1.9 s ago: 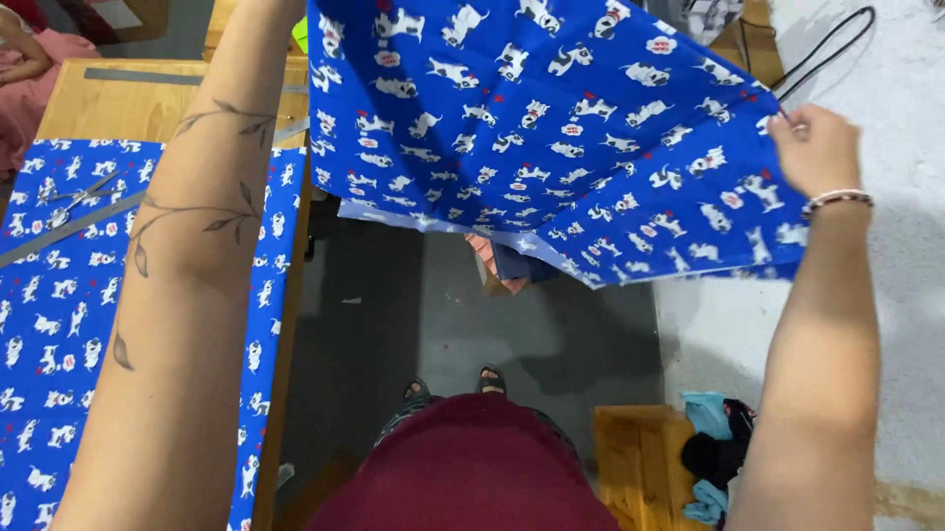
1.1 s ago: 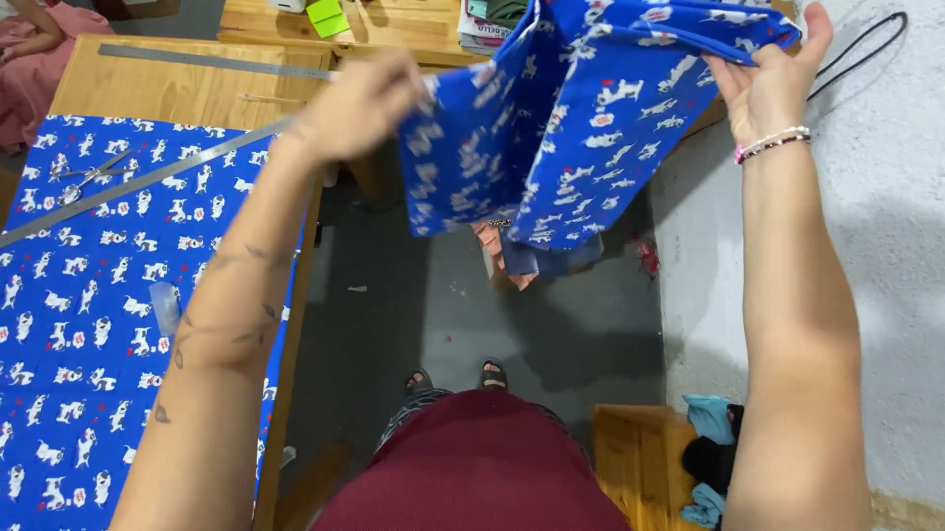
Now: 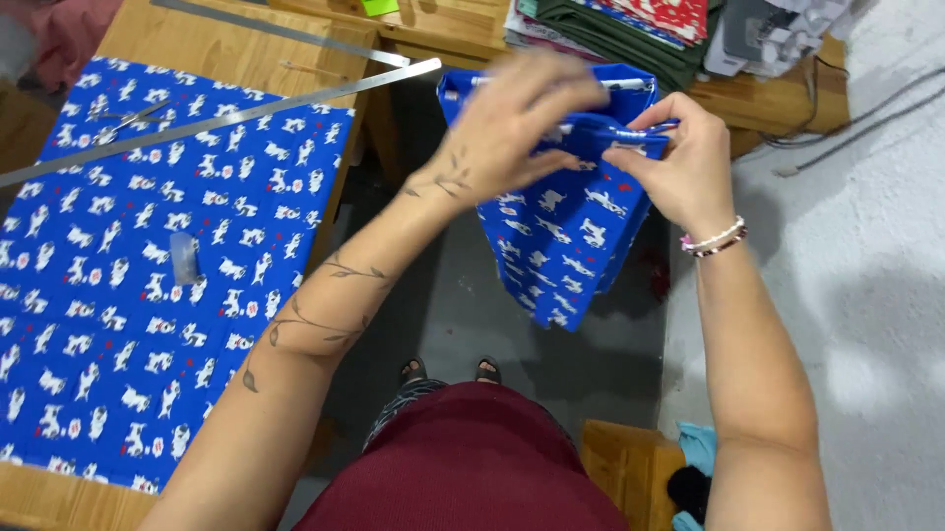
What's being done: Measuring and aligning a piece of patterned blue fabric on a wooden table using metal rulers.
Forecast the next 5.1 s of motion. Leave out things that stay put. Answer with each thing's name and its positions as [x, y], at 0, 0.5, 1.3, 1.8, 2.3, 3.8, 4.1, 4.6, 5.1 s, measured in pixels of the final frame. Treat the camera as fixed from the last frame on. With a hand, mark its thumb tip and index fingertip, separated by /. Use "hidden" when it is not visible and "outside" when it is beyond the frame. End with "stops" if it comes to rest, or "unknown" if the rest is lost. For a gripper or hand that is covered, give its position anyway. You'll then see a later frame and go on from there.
blue dog-print fabric: [561, 207] [488, 187] [189, 223] [216, 245] [213, 228] [245, 251] [226, 256] [236, 266] [236, 275]
small translucent plastic box: [185, 257] [185, 257] [185, 257] [185, 257] [185, 257] [185, 257] [185, 257] [185, 257] [129, 265]
left hand: [573, 156]/[600, 89] [442, 165]/[443, 158] [73, 326]/[74, 324] [152, 361]/[133, 387] [157, 331]/[157, 347] [228, 271]/[207, 270] [262, 263]/[252, 266] stops
right hand: [602, 157]/[633, 135] [546, 90]/[575, 42] [105, 171]/[105, 162] [201, 220]/[184, 200] [169, 246]/[120, 218] [192, 237]/[164, 219] [189, 223]/[198, 232] [119, 229]/[164, 246] [128, 285]/[137, 263]

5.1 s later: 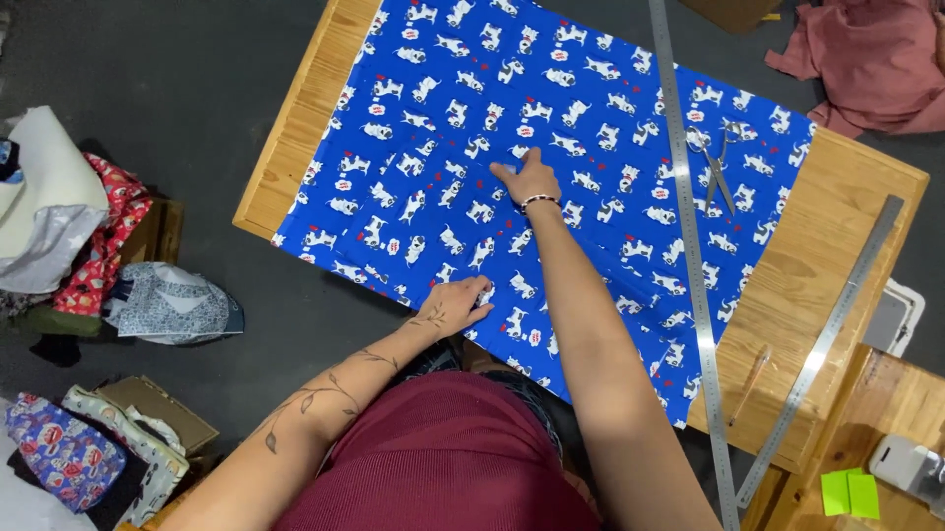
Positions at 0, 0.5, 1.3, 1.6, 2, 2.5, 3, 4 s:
blue dog-print fabric: [495, 258] [495, 258] [509, 275] [514, 282] [540, 289] [549, 313] [536, 302] [614, 420]
small translucent plastic box: [521, 153] [587, 164] stops
left hand: [490, 307]/[486, 291] [489, 304]/[494, 256] [390, 198]/[386, 195] [403, 223]/[422, 185] [523, 309]/[560, 251] [444, 344]/[498, 333] [431, 325]/[477, 324] [579, 375]/[605, 361]
right hand: [492, 164]/[521, 162] [612, 149]/[631, 163] [480, 255]/[515, 234] [477, 238]/[504, 219] [505, 257]/[522, 236] [578, 368]/[588, 340] [629, 419]/[615, 374] [601, 484]/[620, 488]

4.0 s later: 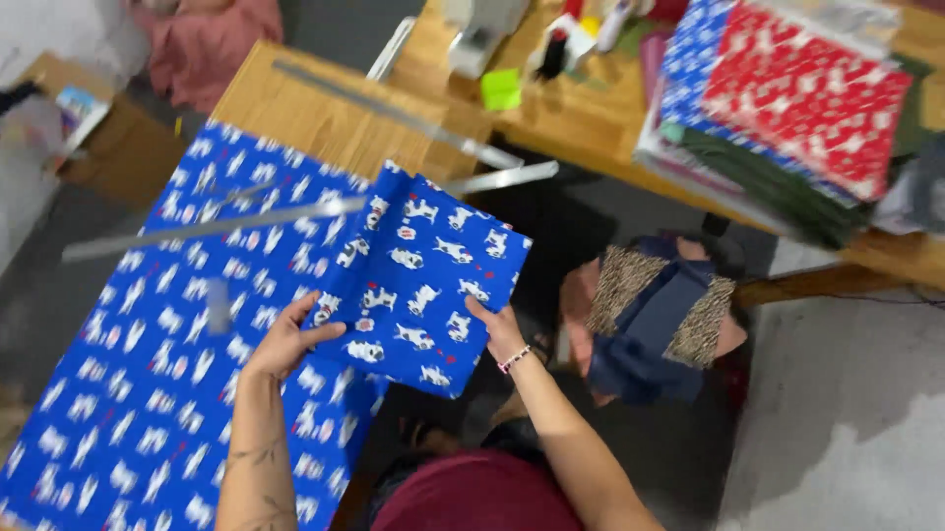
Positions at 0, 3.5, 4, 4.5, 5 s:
small translucent plastic box: [219, 305] [187, 379] [167, 420] [208, 356] [239, 196]
left hand: [342, 331]/[331, 307] [229, 388]/[210, 375] [238, 378]/[220, 379] [294, 327]/[277, 322] [331, 236]/[288, 220]

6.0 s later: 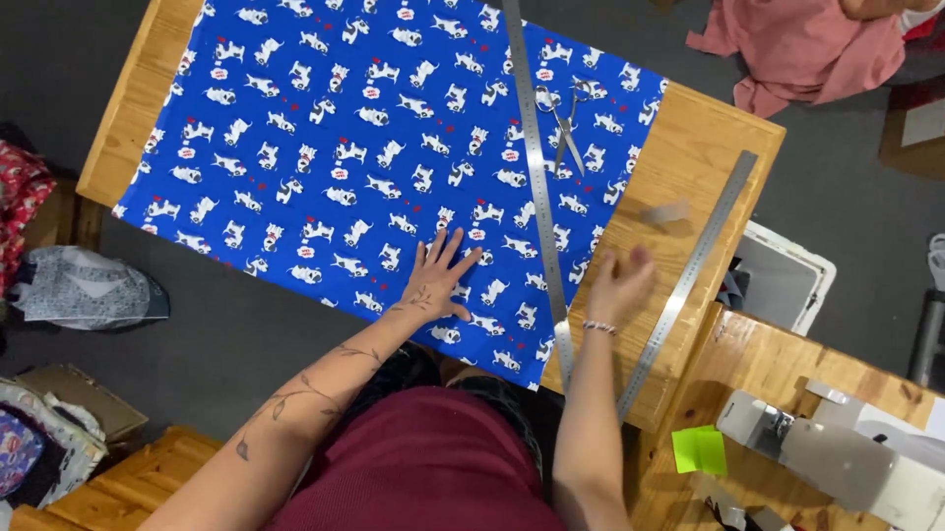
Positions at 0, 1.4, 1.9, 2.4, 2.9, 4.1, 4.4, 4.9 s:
metal scissors: [565, 128] [572, 134] [653, 164] stops
long metal ruler: [542, 207] [542, 207] [542, 196] [591, 212] [640, 165] [664, 95] stops
left hand: [472, 325]/[481, 251] [470, 327]/[482, 254] [470, 322]/[483, 251] [468, 324]/[482, 254] [469, 324]/[483, 255] [326, 296]/[331, 310] [331, 301]/[336, 319] [333, 300]/[340, 302]
right hand: [606, 254]/[637, 248] [577, 179]/[584, 173] [542, 215]/[569, 198] [591, 217]/[595, 219] [632, 190]/[646, 180] [482, 40]/[483, 31] [461, 15]/outside [467, 11]/[469, 11]

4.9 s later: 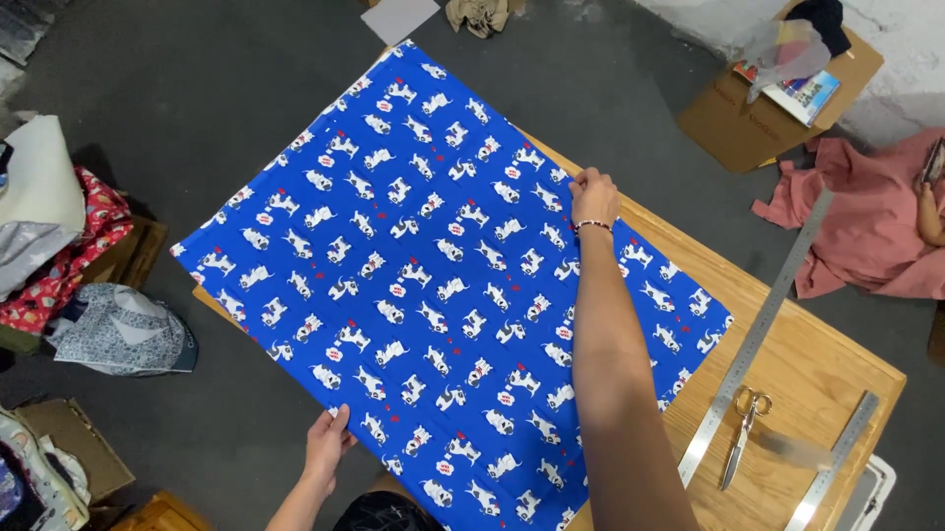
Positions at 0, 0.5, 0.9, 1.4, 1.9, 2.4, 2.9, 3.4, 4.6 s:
blue dog-print fabric: [443, 288] [441, 286] [435, 294] [436, 287] [430, 292] [442, 299] [485, 488] [458, 325] [452, 283]
left hand: [346, 405]/[351, 405] [342, 405]/[350, 402] [339, 407]/[347, 401] [339, 404]/[345, 397] [330, 389]/[343, 391] [246, 336]/[236, 320] [127, 347]/[17, 295] [366, 162]/[346, 129] [290, 229]/[279, 227]
right hand: [574, 182]/[575, 182] [577, 181]/[579, 178] [612, 184]/[605, 177] [561, 175]/[553, 179] [553, 173]/[549, 177] [690, 165]/[691, 158] outside [689, 302]/[687, 302] [626, 436]/[635, 431]

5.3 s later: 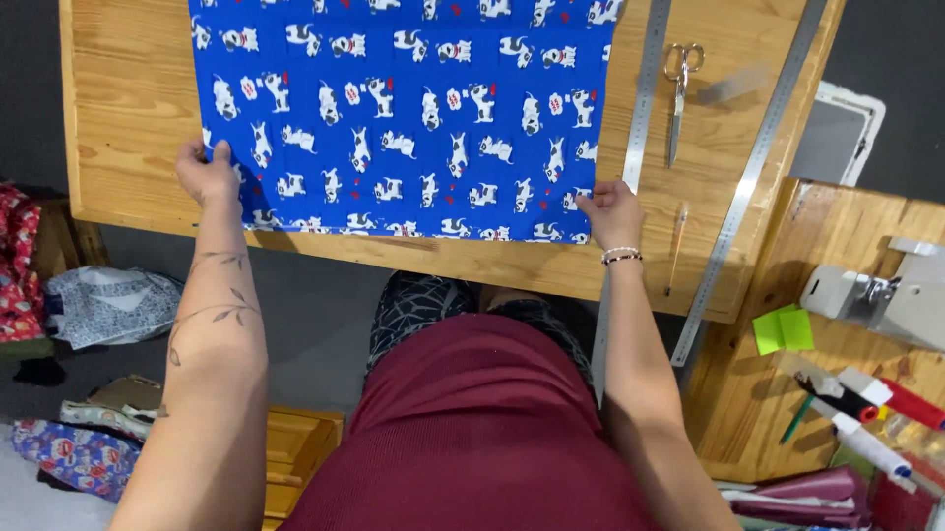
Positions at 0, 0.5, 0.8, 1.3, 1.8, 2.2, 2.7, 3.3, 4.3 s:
blue dog-print fabric: [402, 115] [408, 118] [407, 117] [414, 131] [406, 127] [416, 131] [410, 134] [404, 127] [396, 119]
left hand: [224, 145]/[210, 144] [230, 159]/[217, 157] [226, 160]/[211, 158] [224, 184]/[209, 171] [205, 208]/[213, 211] [209, 205]/[214, 207] [226, 209]/[220, 203] [224, 204]/[218, 202] [562, 105]/[579, 76]
right hand: [576, 198]/[594, 190] [564, 225]/[583, 218] [571, 224]/[583, 218] [579, 220]/[589, 218] [560, 226]/[577, 224] [571, 224]/[577, 228] [574, 222]/[587, 220] [571, 226]/[590, 225] [506, 145]/[538, 115]

